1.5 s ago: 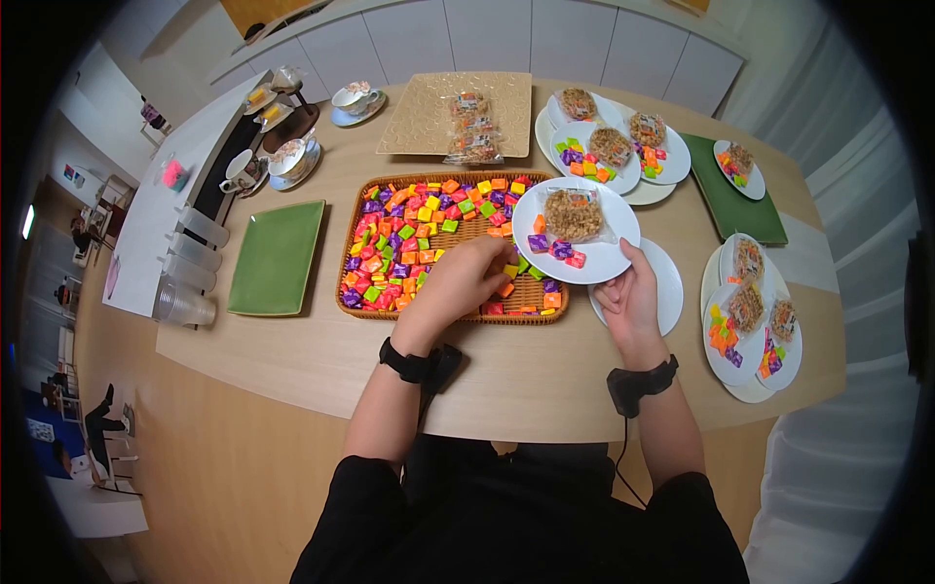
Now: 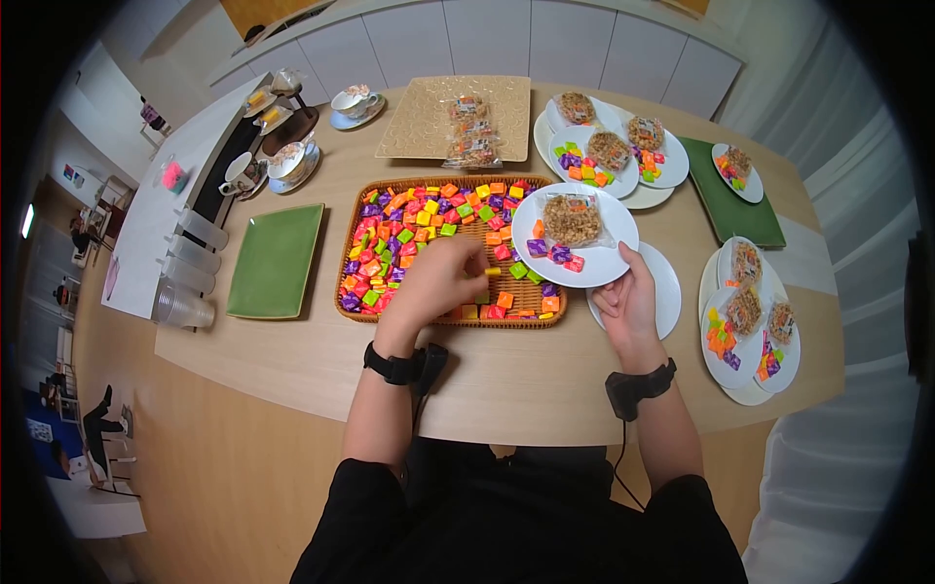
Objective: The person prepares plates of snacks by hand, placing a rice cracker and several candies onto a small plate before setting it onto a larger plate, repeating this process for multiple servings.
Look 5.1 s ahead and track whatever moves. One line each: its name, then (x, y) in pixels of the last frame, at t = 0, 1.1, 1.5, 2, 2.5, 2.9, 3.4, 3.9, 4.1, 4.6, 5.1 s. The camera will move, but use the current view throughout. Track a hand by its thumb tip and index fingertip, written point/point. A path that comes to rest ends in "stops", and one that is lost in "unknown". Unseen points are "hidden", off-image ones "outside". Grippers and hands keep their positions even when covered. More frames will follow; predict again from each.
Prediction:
small white plate: (576, 235) (562, 242) (567, 236) (565, 239) stops
pair of green candies: hidden hidden hidden hidden hidden hidden hidden (476, 248) (539, 265) (559, 268) (561, 266)
left hand: (481, 285)/(478, 274) (457, 214)/(448, 208) (348, 251)/(345, 243) (377, 264)/(379, 247) (389, 259)/(388, 243) (390, 256)/(388, 244) (388, 253)/(386, 242) (476, 260)/(482, 233) (536, 279)/(544, 256) (470, 232)/(468, 221) (421, 276)/(419, 268)

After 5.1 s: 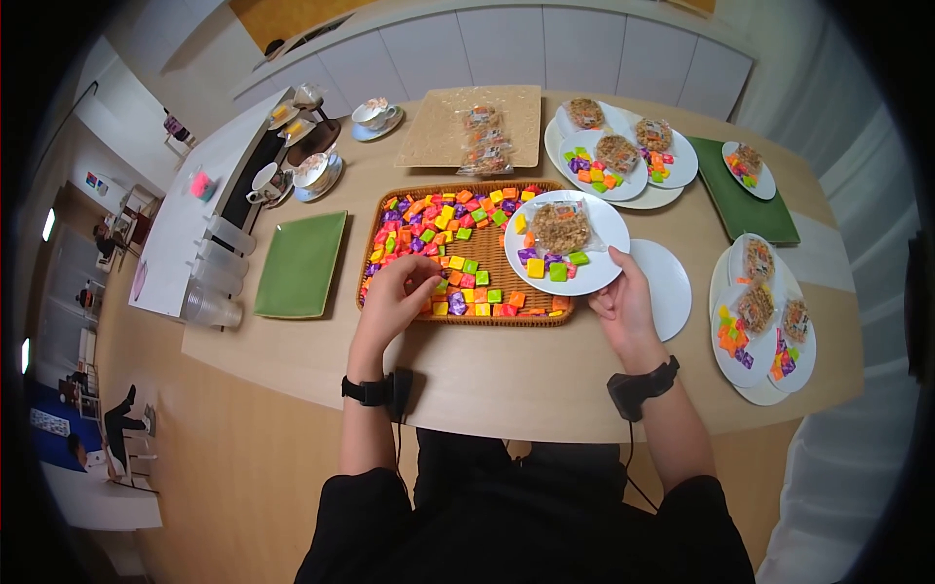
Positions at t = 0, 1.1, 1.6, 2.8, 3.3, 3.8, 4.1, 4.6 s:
small white plate: (567, 242) (568, 244) (569, 244) (576, 239) (680, 214) (775, 212) (801, 221) (794, 225)
pair of yellow candies: (529, 250) (529, 250) (529, 250) (534, 251) (632, 215) (743, 200) (774, 211) (772, 214)
pair of green candies: (568, 264) (568, 265) (567, 266) (570, 273) (662, 243) (756, 227) (783, 232) (779, 233)
left hand: (436, 276)/(434, 269) (444, 292)/(435, 283) (446, 292)/(440, 281) (514, 248)/(512, 216) (617, 232)/(626, 223) (732, 205)/(734, 209) (735, 194)/(738, 186) (732, 196)/(735, 183)
right hand: (613, 247)/(606, 263) (614, 247)/(605, 262) (613, 248)/(604, 264) (613, 249)/(606, 261) (711, 238)/(697, 247) (790, 245)/(783, 239) (808, 248)/(802, 243) (801, 249)/(795, 247)

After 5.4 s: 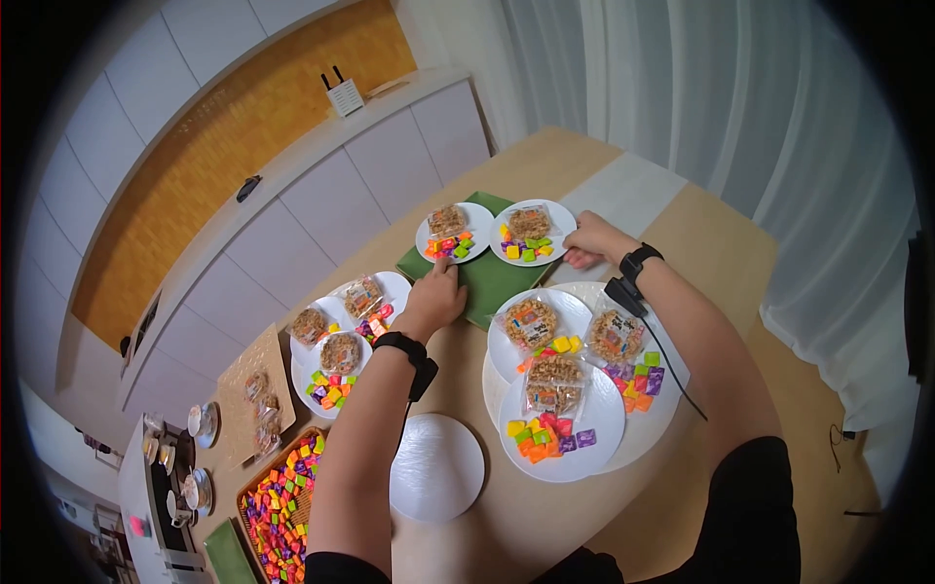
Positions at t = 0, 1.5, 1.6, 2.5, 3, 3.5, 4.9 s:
small white plate: (432, 467) (415, 467) (392, 476) (349, 461) (351, 452) (350, 454) (345, 491)
wrapped rice cracker: (269, 435) (269, 435) (269, 435) (269, 435) (264, 422) (259, 424) (313, 470)
left hand: (461, 290)/(451, 271) (382, 491)/(354, 454) (361, 505)/(329, 469) (279, 506)/(259, 489) (282, 439)/(243, 430) (278, 446)/(231, 431) (315, 505)/(286, 449)
right hand: (565, 243)/(567, 243) (454, 490)/(460, 464) (437, 491)/(438, 471) (371, 448)/(369, 460) (378, 440)/(373, 454) (379, 441)/(376, 457) (359, 470)/(366, 477)

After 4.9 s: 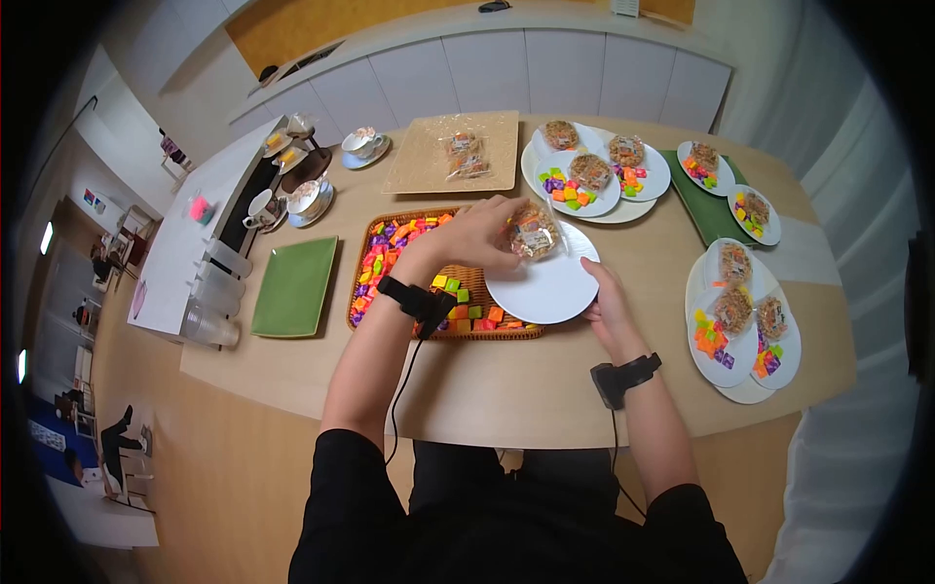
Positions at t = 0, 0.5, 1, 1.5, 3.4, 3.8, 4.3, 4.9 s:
pair of green candies: hidden hidden (454, 289) (457, 286) (545, 282) stops
left hand: (519, 262)/(524, 200) (465, 286)/(456, 265) (461, 300)/(456, 278) (463, 300)/(458, 280) (462, 324)/(467, 311) (462, 325)/(464, 310) (460, 301)/(462, 289) (429, 248)/(423, 235)

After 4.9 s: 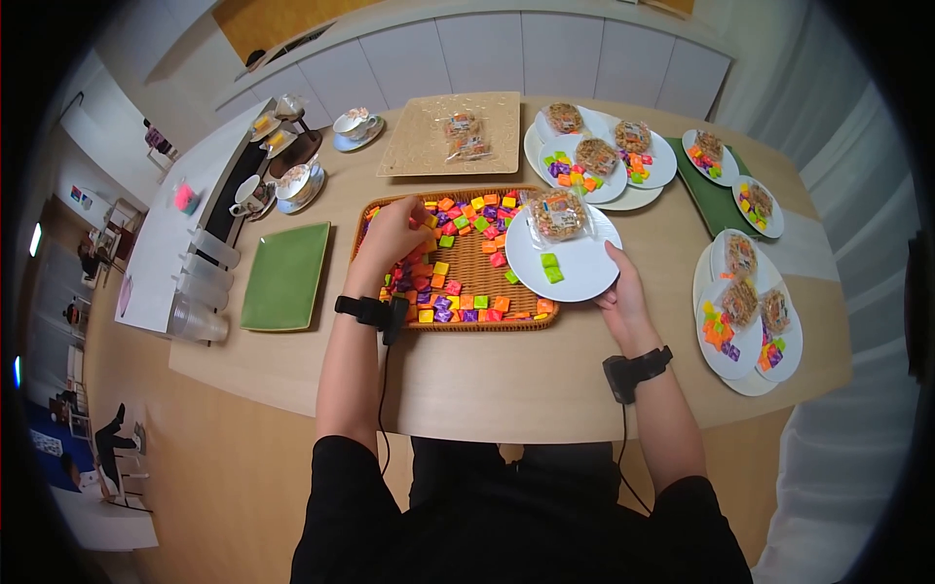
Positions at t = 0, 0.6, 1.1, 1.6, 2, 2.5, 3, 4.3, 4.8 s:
pair of yellow candies: hidden hidden hidden (444, 243) (539, 268) (562, 267) stops
left hand: (429, 234)/(422, 220) (434, 239)/(428, 229) (440, 251)/(437, 235) (448, 257)/(448, 235) (541, 282)/(542, 256) (497, 251)/(494, 241) (489, 269)/(491, 260) (419, 261)/(411, 249) (412, 262)/(408, 247)

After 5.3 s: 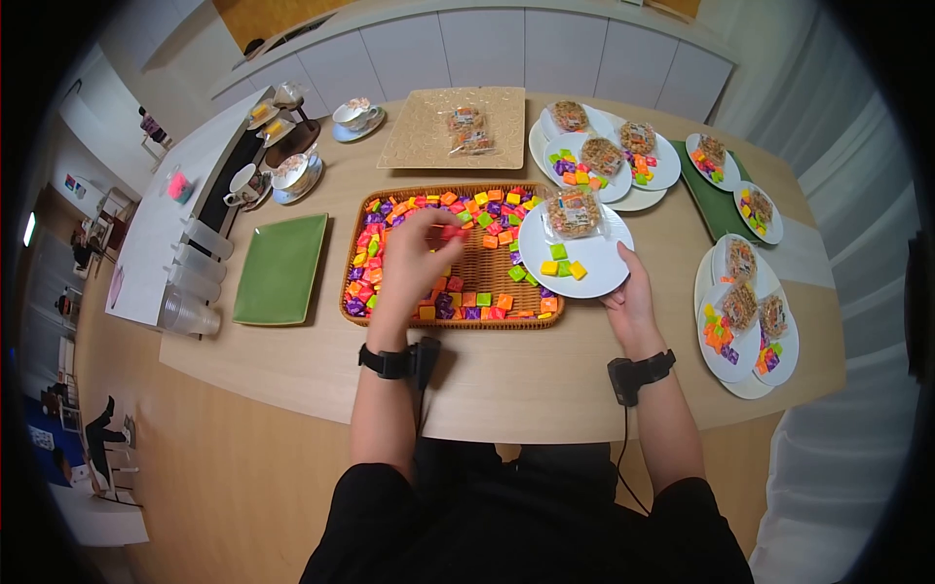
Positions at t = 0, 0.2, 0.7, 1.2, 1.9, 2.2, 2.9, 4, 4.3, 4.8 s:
wrapped rice cracker: (573, 213) (567, 216) (556, 222) (577, 212) (574, 214) (574, 214) (568, 216) (581, 213) stops
pair of red candies: (453, 232) (516, 254) (529, 267) (551, 251) (550, 253) (549, 252) hidden (554, 249) stops
pair of orange candies: hidden hidden hidden hidden hidden hidden (560, 261) (591, 270) stops
left hand: (458, 242)/(457, 229) (518, 260)/(522, 246) (529, 274)/(536, 249) (505, 272)/(512, 245) (504, 271)/(516, 250) (490, 273)/(499, 263) (549, 270)/(559, 255) (510, 278)/(532, 253) (505, 289)/(537, 256) (503, 285)/(530, 256)

